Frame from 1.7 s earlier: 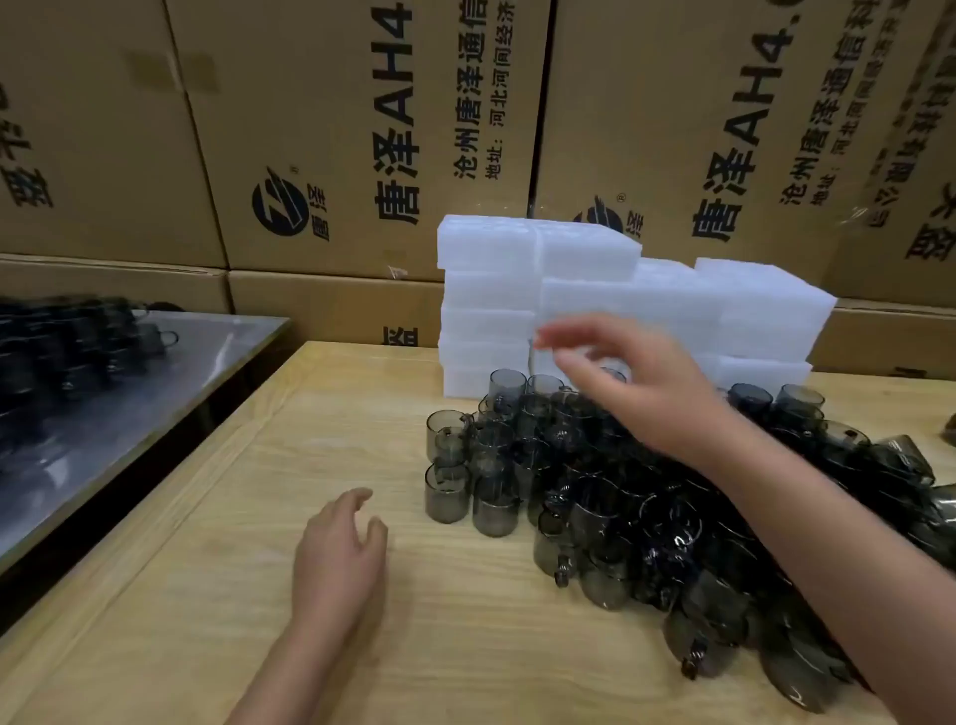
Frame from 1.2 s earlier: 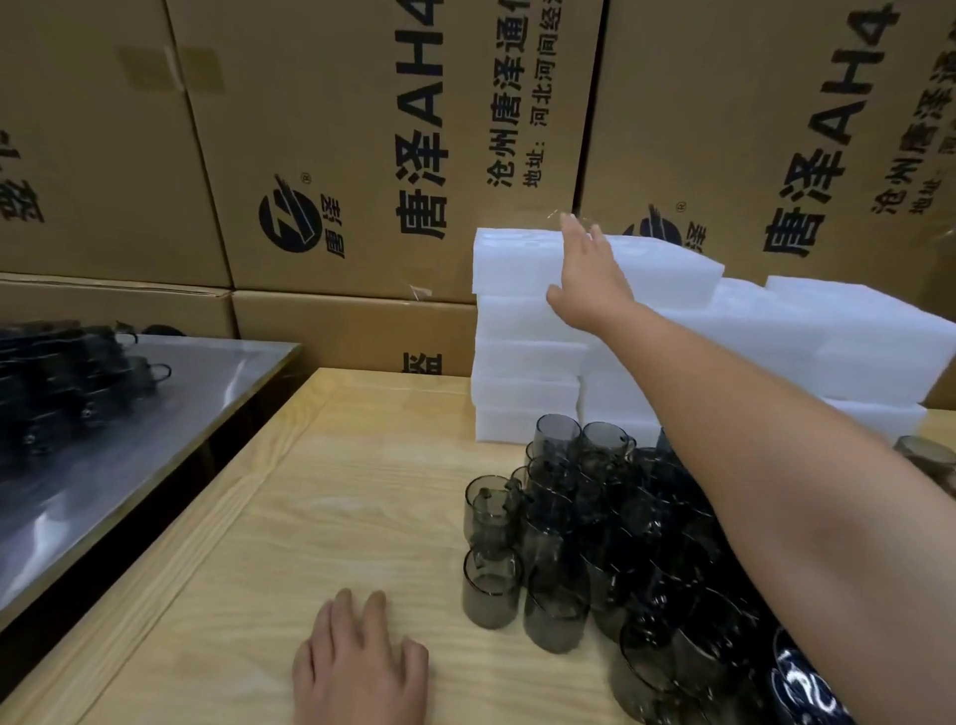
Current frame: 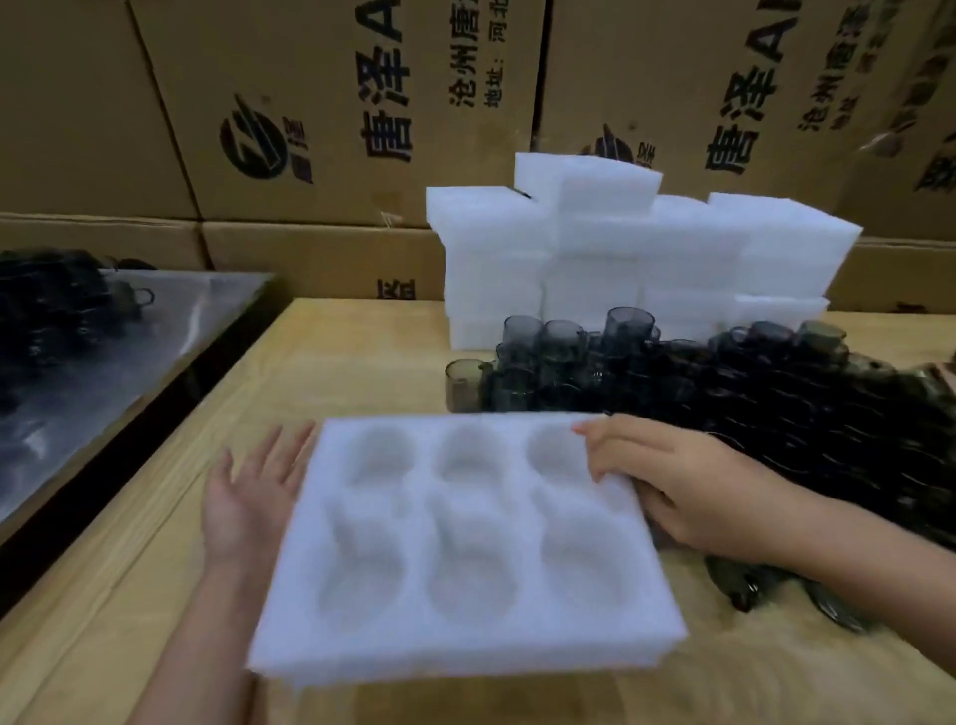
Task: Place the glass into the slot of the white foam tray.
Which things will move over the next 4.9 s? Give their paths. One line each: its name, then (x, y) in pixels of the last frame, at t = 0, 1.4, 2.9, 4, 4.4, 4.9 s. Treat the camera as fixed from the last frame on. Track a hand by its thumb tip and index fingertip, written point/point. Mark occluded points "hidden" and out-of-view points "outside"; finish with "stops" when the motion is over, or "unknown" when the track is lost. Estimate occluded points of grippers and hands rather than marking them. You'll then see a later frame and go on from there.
white foam tray: (471, 546) (486, 578) (479, 583) (476, 567) (474, 569) (464, 572)
smoky glass mug: hidden (501, 375) (391, 521) stops
smoky glass mug: hidden hidden (626, 473) (464, 494) (461, 502) (460, 513)
left hand: (245, 437)/(286, 422) (390, 488)/(400, 458) (394, 491)/(407, 464) (380, 494)/(393, 466) (382, 496)/(396, 469) (390, 479)/(408, 443)
right hand: (629, 485)/(595, 481) (535, 359)/(543, 379) (616, 439)/(650, 447) (462, 498)/(449, 423) (451, 516)/(435, 450) (435, 553)/(446, 460)

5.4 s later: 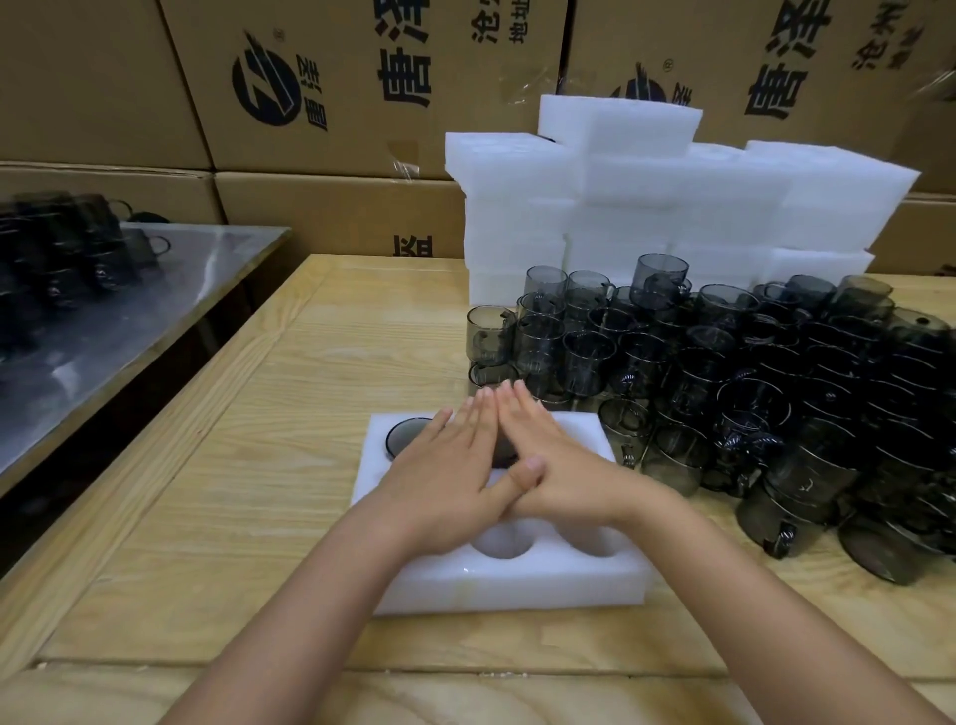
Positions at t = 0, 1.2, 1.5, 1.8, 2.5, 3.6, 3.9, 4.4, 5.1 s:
smoky glass mug: hidden (542, 386) (550, 381) (568, 421) (575, 439) stops
smoky glass mug: hidden hidden hidden hidden hidden (657, 375) (623, 389) (582, 491) (586, 516)
left hand: (534, 465)/(497, 388) (513, 397)/(503, 371) (553, 432)/(547, 411) (527, 401)/(543, 374) (624, 454)/(587, 378) (399, 429)/(425, 406) (398, 432)/(423, 415) stops
right hand: (479, 489)/(488, 381) (565, 405)/(558, 400) (561, 387)/(563, 346) (573, 425)/(563, 369) (542, 445)/(535, 381) (626, 377)/(644, 367) (594, 371)/(633, 388) (547, 469)/(582, 479) (566, 455)/(580, 403)

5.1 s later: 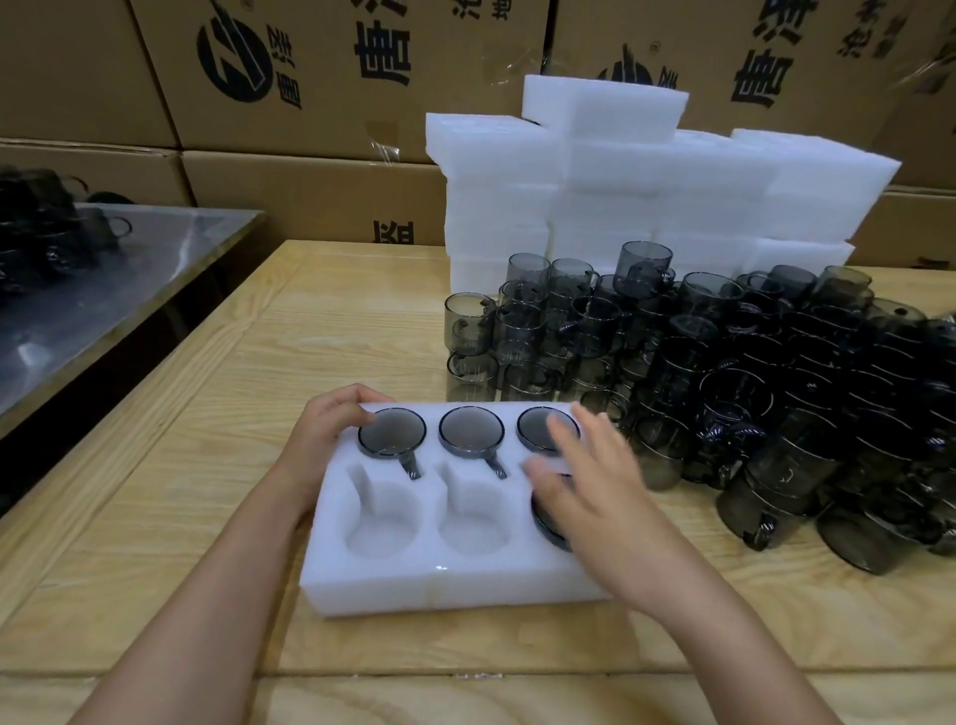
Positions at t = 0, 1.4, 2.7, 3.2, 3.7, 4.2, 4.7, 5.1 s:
smoky glass mug: hidden (780, 449) (469, 517) (479, 517) stops
smoky glass mug: hidden hidden (731, 408) (731, 408) (737, 406) (392, 488) (397, 498) (402, 509)
right hand: (544, 449)/(561, 394) (771, 425)/(769, 443) (390, 556)/(431, 429) (777, 458)/(768, 411) (733, 451)/(745, 440) (323, 475)/(378, 426) (333, 508)/(365, 493) (287, 521)/(367, 415)

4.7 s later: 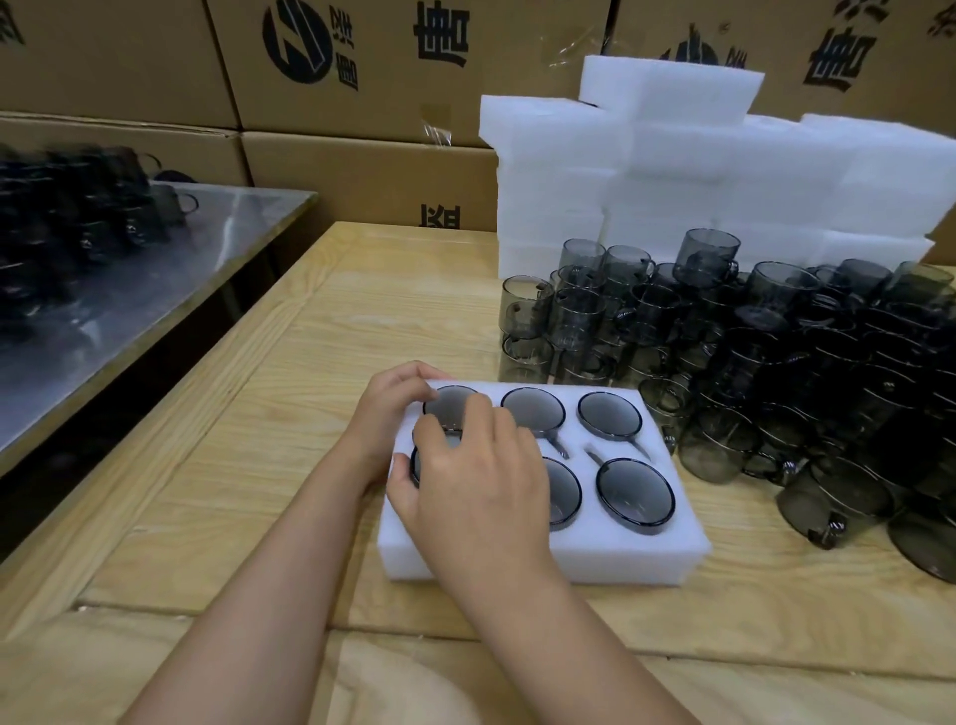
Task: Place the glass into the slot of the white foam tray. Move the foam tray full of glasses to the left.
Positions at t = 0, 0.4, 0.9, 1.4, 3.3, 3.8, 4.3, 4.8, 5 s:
white foam tray: (538, 480) (539, 480) (537, 480) (533, 477) hidden (390, 207) stops
white foam tray: (548, 132) (548, 132) (548, 132) (548, 132) (548, 132) (502, 192) (437, 278) (335, 412) (342, 419)
smoky glass mug: (445, 475) (446, 487) (439, 488) (324, 210) stops
left hand: (435, 395)/(453, 386) (438, 393)/(456, 386) (466, 370)/(478, 380) (634, 511)/(603, 420) unknown
right hand: (401, 476)/(431, 463) (364, 484)/(433, 389) (359, 561)/(428, 397) (581, 547)/(630, 412) unknown

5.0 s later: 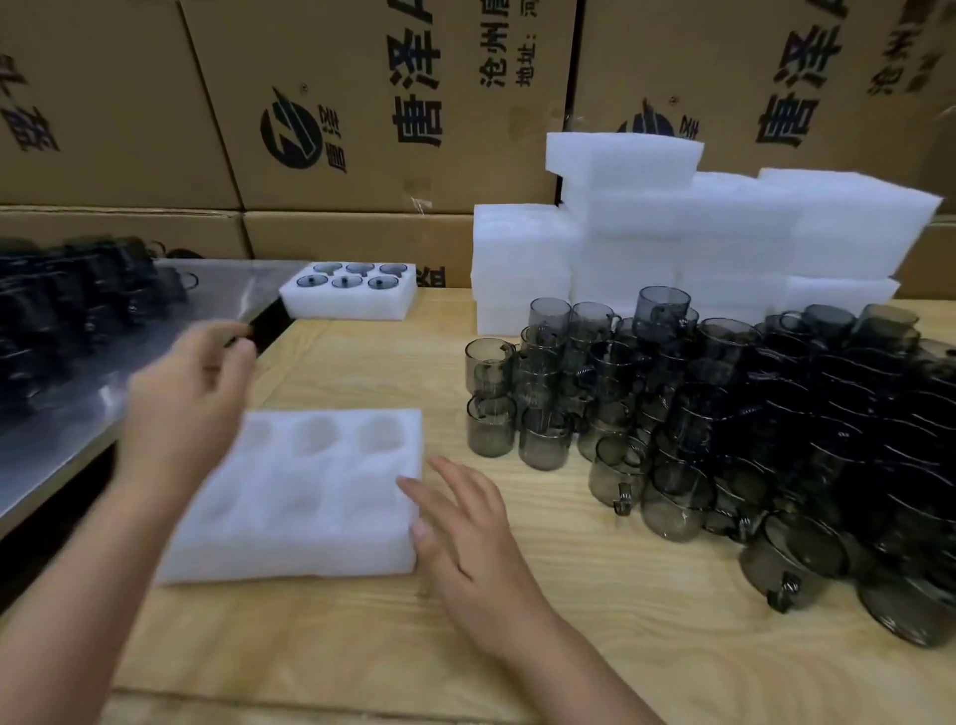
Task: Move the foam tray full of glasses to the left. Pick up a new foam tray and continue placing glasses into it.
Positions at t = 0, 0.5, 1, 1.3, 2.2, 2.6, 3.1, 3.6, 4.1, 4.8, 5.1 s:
white foam tray: (291, 493) (408, 542) (466, 557) (464, 559) (465, 551) (465, 551) (465, 551) (477, 554) (497, 580) stops
smoky glass mug: (618, 472) (618, 472) (621, 471) (615, 469) (547, 477) stops
smoky glass mug: (677, 501) (677, 501) (677, 501) (677, 501) (677, 501) (677, 501) (662, 474) (640, 479) (468, 444) (493, 481) (486, 493)
left hand: (244, 344)/(251, 333) (354, 467)/(365, 452) (400, 467)/(417, 450) (404, 465)/(411, 454) (395, 464)/(410, 454) (394, 464)/(413, 454) (398, 464)/(414, 455) (404, 467)/(422, 456) (467, 478)/(457, 390) (475, 477)/(474, 457) (479, 520)/(482, 467)
right hand: (411, 515)/(395, 473) (522, 503)/(541, 546) (656, 479)/(629, 461) (642, 472)/(624, 468) (541, 486)/(532, 481) (520, 512)/(512, 440) (631, 461)/(657, 461) (631, 497)/(649, 494) (444, 435)/(464, 439) (455, 474)/(478, 442) (454, 495)/(474, 435)

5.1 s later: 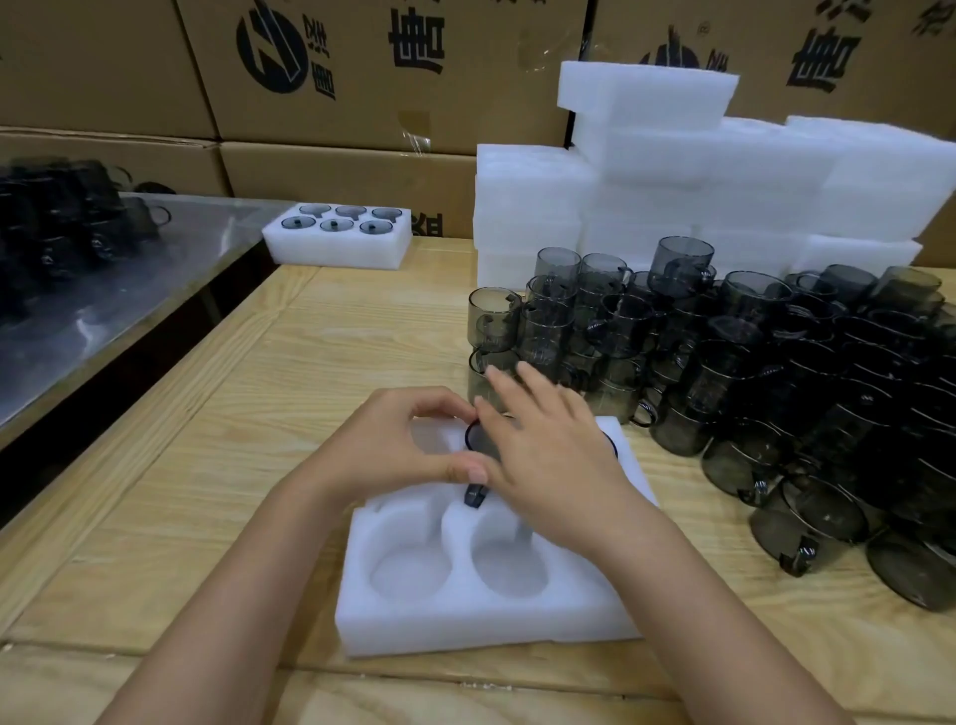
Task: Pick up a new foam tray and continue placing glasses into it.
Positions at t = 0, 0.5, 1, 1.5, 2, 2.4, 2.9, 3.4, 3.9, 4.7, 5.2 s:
white foam tray: (505, 538) (492, 509) (500, 496) (502, 499) (494, 505) (494, 505) (495, 501) stops
smoky glass mug: (497, 448) (495, 436) (482, 436) stops
smoky glass mug: (545, 329) (545, 329) (545, 327) (533, 339) (440, 371) (430, 391) (407, 405) (412, 421) stops
smoky glass mug: (493, 318) (493, 318) (493, 318) (493, 318) (493, 318) (493, 318) (493, 318) (493, 318) (493, 318) (454, 362) (404, 488)
left hand: (487, 478)/(488, 422) (407, 383)/(418, 375) (405, 408)/(419, 383) (416, 391)/(425, 377) (402, 380)/(406, 380) (383, 424)/(410, 374) (377, 434)/(421, 373) (425, 428)/(435, 360) (414, 409)/(422, 343) (408, 373)/(434, 366) (386, 363)/(433, 365)
right hand: (458, 451)/(478, 388) (454, 434)/(475, 381) (537, 323)/(559, 311) (540, 327)/(544, 345) (424, 372)/(466, 374) (405, 374)/(437, 332) (385, 416)/(400, 346) (404, 442)/(413, 376) (437, 370)/(443, 337) (435, 381)/(471, 392) (358, 501)/(386, 502)

